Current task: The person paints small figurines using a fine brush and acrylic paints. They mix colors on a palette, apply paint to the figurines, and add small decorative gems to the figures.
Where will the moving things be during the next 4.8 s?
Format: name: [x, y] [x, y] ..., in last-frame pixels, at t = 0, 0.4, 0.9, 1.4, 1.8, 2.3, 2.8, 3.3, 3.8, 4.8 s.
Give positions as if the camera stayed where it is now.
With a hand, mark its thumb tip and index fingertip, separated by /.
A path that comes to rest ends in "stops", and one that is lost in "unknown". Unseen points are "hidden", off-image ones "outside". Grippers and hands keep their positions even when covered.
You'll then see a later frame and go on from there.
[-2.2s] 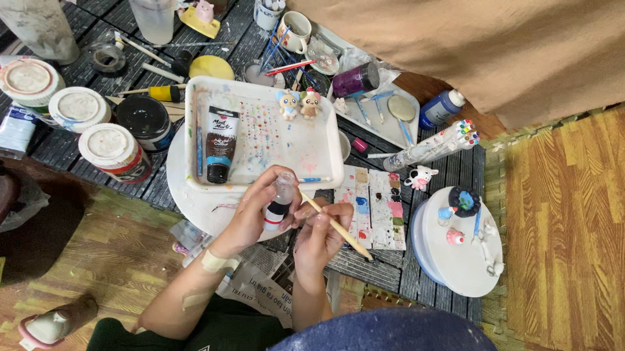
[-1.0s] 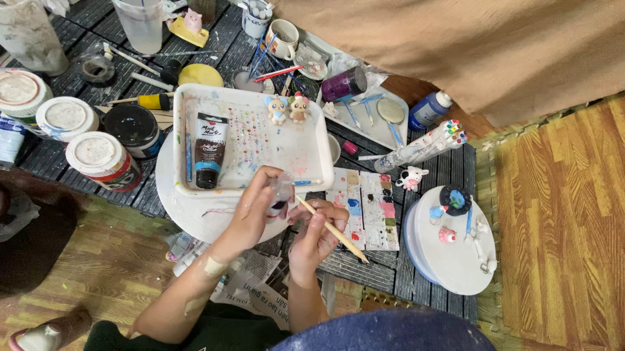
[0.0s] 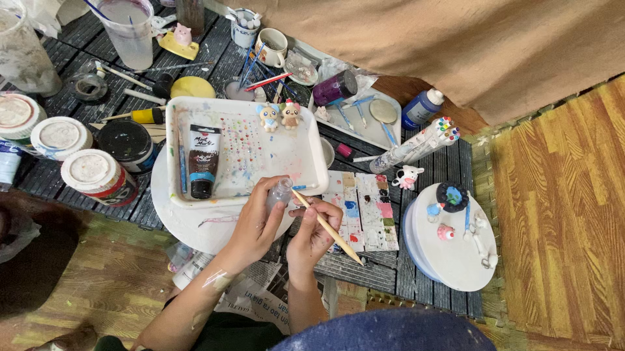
small clear bottle with red and white label: [279, 194] [283, 200] [283, 197] [283, 202] [284, 202] [283, 202] [279, 202] [272, 202] [267, 203] [251, 201]
left hand: [281, 204]/[282, 179] [287, 207]/[284, 181] [285, 206]/[285, 180] [293, 208]/[282, 182] [296, 209]/[285, 185] [294, 210]/[287, 182] [292, 210]/[285, 182] [287, 207]/[278, 182] [283, 206]/[275, 178] [271, 201]/[255, 175]
right hand: [311, 208]/[314, 206] [312, 207]/[315, 204] [316, 211]/[317, 208] [324, 213]/[326, 208] [316, 216]/[322, 213] [319, 214]/[319, 213] [316, 213]/[319, 212] [312, 212]/[313, 213] stops

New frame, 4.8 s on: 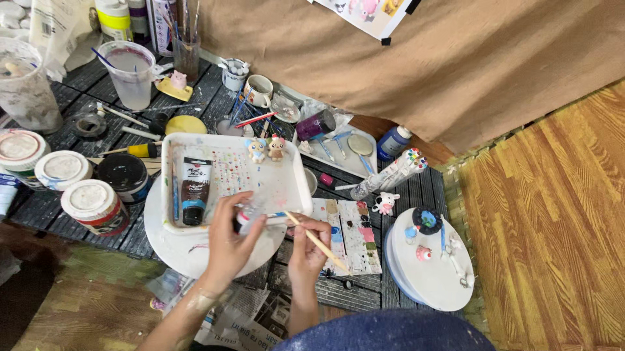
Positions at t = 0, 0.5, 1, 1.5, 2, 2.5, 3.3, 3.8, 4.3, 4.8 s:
small clear bottle with red and white label: [248, 214] [119, 251] [162, 247] [238, 265] [317, 260] [316, 246] stops
pointed wooden stick: [317, 242] [283, 213] [275, 242] [278, 233] [373, 270] [380, 256] [304, 200] [302, 190] [306, 198] [296, 202]
crumpled white tissue: [305, 147] [305, 147] [305, 147] [305, 147] [305, 147] [305, 147] [305, 147] [325, 153] [313, 181] [312, 184]
small clear bottle cap: hidden hidden hidden hidden [369, 273] [362, 260] [287, 222] [279, 218] [273, 229] [267, 227]
left hand: [263, 219]/[249, 195] [141, 243]/[126, 238] [180, 247]/[160, 233] [250, 272]/[239, 248] [312, 264]/[315, 246] [316, 268]/[313, 232] [302, 219]/[299, 217] [295, 213]/[291, 207] [294, 223]/[292, 218] [282, 226]/[282, 221]
right hand: [299, 226]/[302, 224] [276, 207]/[267, 196] [269, 234]/[267, 222] [270, 217]/[271, 207] [371, 257]/[372, 254] [381, 253]/[377, 252] [331, 166]/[332, 160] [324, 149]/[327, 150] [328, 181]/[313, 172] [318, 179]/[310, 175]

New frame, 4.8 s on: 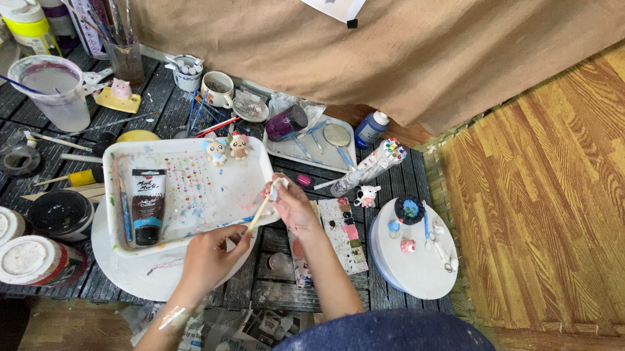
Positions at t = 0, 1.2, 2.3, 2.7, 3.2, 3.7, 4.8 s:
small clear bottle with red and white label: [278, 262] [278, 262] [278, 262] [278, 262] [278, 262] [278, 262] [289, 244]
pointed wooden stick: [259, 213] [260, 216] [331, 142] [316, 141] [316, 200] [290, 234] [289, 218]
crumpled white tissue: [276, 189] [277, 200] [307, 141] [296, 142] stops
small clear bottle cap: [229, 245] [218, 252] [229, 241] [228, 238] [221, 236] [217, 273] hidden
left hand: [246, 241]/[246, 235] [241, 243]/[240, 235] [242, 233]/[242, 225] [242, 233]/[242, 224] [234, 227]/[232, 221] [234, 264]/[236, 255] [285, 257]/[283, 233]
right hand: [281, 184]/[273, 180] [283, 200]/[271, 191] [314, 130]/[315, 132] [304, 134]/[309, 132] [314, 214]/[314, 207] [287, 244]/[288, 231] [292, 265]/[297, 248]

